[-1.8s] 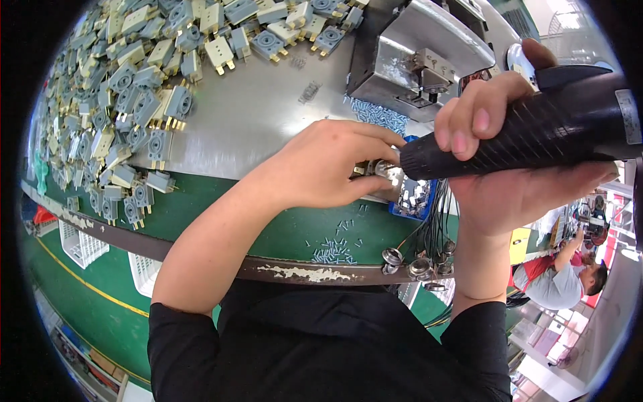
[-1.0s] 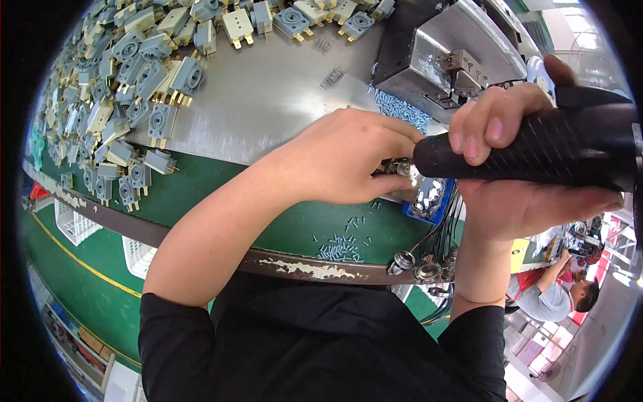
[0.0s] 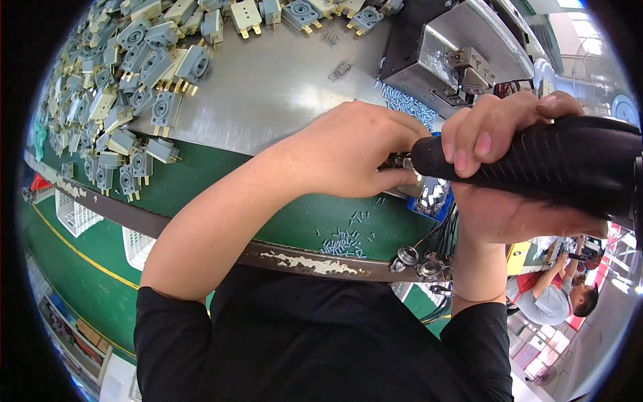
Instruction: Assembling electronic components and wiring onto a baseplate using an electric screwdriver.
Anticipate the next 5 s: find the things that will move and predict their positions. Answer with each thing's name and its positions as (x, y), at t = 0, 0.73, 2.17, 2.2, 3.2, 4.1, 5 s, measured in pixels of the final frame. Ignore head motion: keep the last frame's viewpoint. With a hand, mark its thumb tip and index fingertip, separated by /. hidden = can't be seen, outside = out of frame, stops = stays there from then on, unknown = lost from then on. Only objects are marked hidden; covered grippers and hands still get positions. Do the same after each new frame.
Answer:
black electric screwdriver: (537, 161) (570, 108) (562, 98) stops
assembled thermostat with metal cap and wire: (401, 163) (411, 165) (486, 196) (530, 191) hidden hidden hidden
left hand: (407, 183)/(409, 156) (400, 183)/(427, 158) (418, 215)/(422, 149) (425, 229)/(431, 154) (390, 274)/(413, 243) (404, 291)/(431, 277) (403, 281)/(431, 275)
right hand: (583, 279)/(549, 84) (615, 128)/(557, 52) (488, 185)/(510, 165) (520, 181)/(540, 166) (463, 193)/(463, 194) (446, 214)/(453, 206) (472, 197)/(466, 188)

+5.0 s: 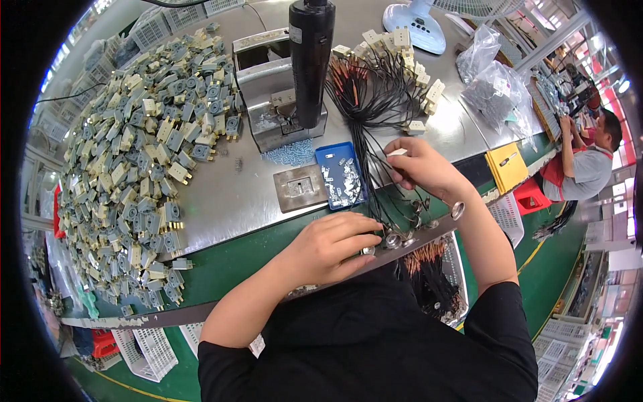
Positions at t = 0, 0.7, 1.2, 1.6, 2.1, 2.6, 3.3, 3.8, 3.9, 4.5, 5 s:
round metal cap with black wire: (457, 211) (282, 188) (274, 197) (280, 201) (293, 187) (309, 203) (286, 171) (286, 166) (293, 167) (306, 164) (312, 156)
grey thermostat housing with brass prongs: hidden hidden hidden hidden hidden hidden hidden hidden hidden (216, 201) (247, 218)
left hand: (367, 259)/(377, 240) (287, 195)/(292, 172) (279, 197)/(282, 199) (274, 171)/(289, 194) (285, 182)/(306, 175) (315, 216)/(313, 198) (288, 173)/(295, 165) (281, 167)/(286, 154) (275, 169)/(274, 154) (216, 211)/(205, 195) (256, 226)/(234, 191)
right hand: (390, 163)/(385, 161) (319, 181)/(316, 175) (308, 189)/(304, 183) (314, 186)/(306, 178) (310, 179)/(305, 169) (310, 200)/(329, 187) (319, 174)/(290, 161) (322, 177)/(287, 148) (328, 181)/(298, 151) (347, 174)/(338, 161) (342, 171)/(341, 164)

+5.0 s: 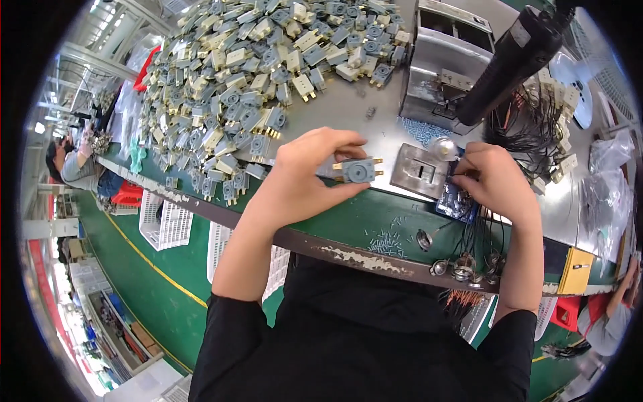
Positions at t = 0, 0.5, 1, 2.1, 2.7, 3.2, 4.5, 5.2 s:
round metal cap with black wire: (443, 149) (470, 150) (478, 168) (440, 165) (415, 167) (410, 168) (403, 163) (402, 163)
grey thermostat housing with brass prongs: (358, 171) (414, 166) (419, 168) (419, 168) hidden hidden hidden hidden
small tangled coil springs: (370, 113) (370, 113) (399, 141) (404, 139) (412, 151) (395, 134) (415, 143) (407, 141)
left hand: (357, 182)/(359, 137) (412, 182)/(419, 159) (400, 160)/(406, 145) (399, 135)/(402, 131) (404, 158)/(407, 147) (392, 134)/(391, 125) (404, 144)/(405, 137) (399, 144)/(395, 131)
right hand: (461, 181)/(464, 173) (482, 170)/(492, 162) (483, 176)/(490, 169) (458, 154)/(449, 140) (421, 154)/(417, 134) (424, 146)/(423, 132) (417, 147)/(415, 130) (416, 142)/(418, 127)

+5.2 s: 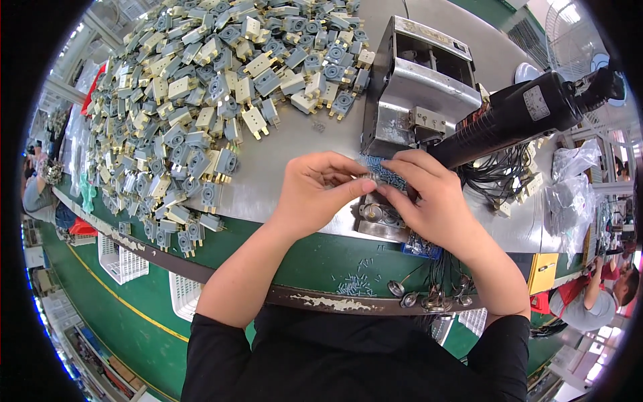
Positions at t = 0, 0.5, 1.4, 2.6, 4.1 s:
small tangled coil springs: (374, 180) (378, 183) (381, 184) (382, 184) (353, 159)
left hand: (367, 187)/(362, 173) (369, 190)/(367, 181) (365, 197)/(360, 174) (369, 194)/(368, 177) (343, 158)/(345, 149)
right hand: (387, 188)/(389, 171) (387, 197)/(386, 181) (394, 187)/(398, 187) (387, 196)/(392, 180) (386, 190)/(390, 182)

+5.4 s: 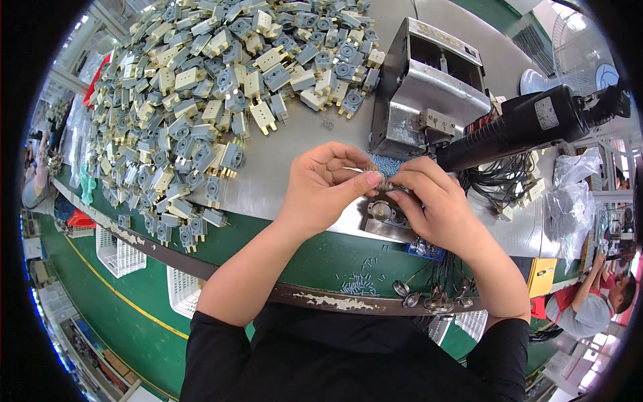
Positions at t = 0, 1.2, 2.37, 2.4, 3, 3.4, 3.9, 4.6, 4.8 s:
round metal cap with black wire: (380, 210) (386, 210) (389, 212) (390, 212) (394, 210) (378, 215) (405, 212) (454, 215) (470, 208)
small tangled coil springs: (384, 183) (384, 181) (364, 162) (365, 163) (378, 175) (354, 148) (349, 133) (374, 177) (391, 200)
left hand: (373, 180)/(365, 159) (372, 183)/(358, 159) (361, 170)/(346, 149) (362, 170)/(347, 149) (365, 182)/(364, 181) (353, 151)/(342, 135) (349, 136)/(343, 129) (370, 179)/(383, 167) (381, 201)/(392, 188)
right hand: (395, 197)/(395, 182) (384, 197)/(394, 194) (394, 179)/(395, 178) (396, 176)/(397, 178) (400, 176)/(409, 206) (390, 182)/(395, 175) (423, 230)/(425, 222) (483, 226)/(458, 219) (482, 217)/(459, 214)

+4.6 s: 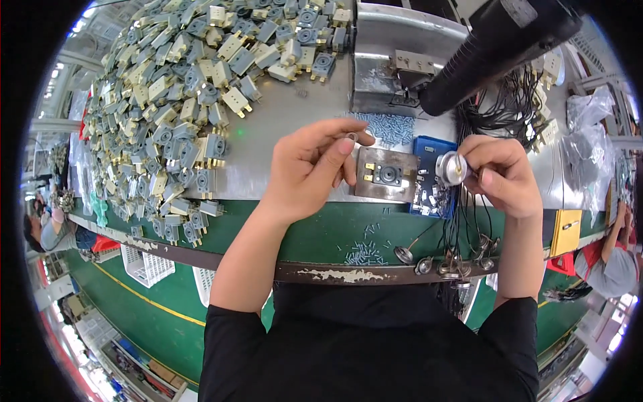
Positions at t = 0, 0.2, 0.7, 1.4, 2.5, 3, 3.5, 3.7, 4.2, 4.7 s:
round metal cap with black wire: (451, 168) (470, 158) (451, 131) (401, 163) (391, 178) stops
small tangled coil springs: (353, 139) (380, 161) (387, 177) hidden hidden hidden hidden hidden hidden hidden
left hand: (348, 141)/(362, 126) (368, 163)/(379, 148) (383, 187)/(389, 171) (398, 198)/(393, 139) (391, 193)/(399, 168) (388, 196)/(398, 169) (391, 191)/(398, 167) (391, 189)/(397, 165) (394, 190)/(398, 165) (390, 191)/(401, 169)
right hand: (486, 177)/(459, 173) (485, 166)/(459, 167) (474, 153)/(455, 147) (433, 173)/(426, 167) (417, 186)/(413, 178) (427, 178)/(413, 169) (432, 164)/(421, 151) (425, 169)/(416, 155) (416, 168)/(410, 142) (445, 160)/(450, 129)

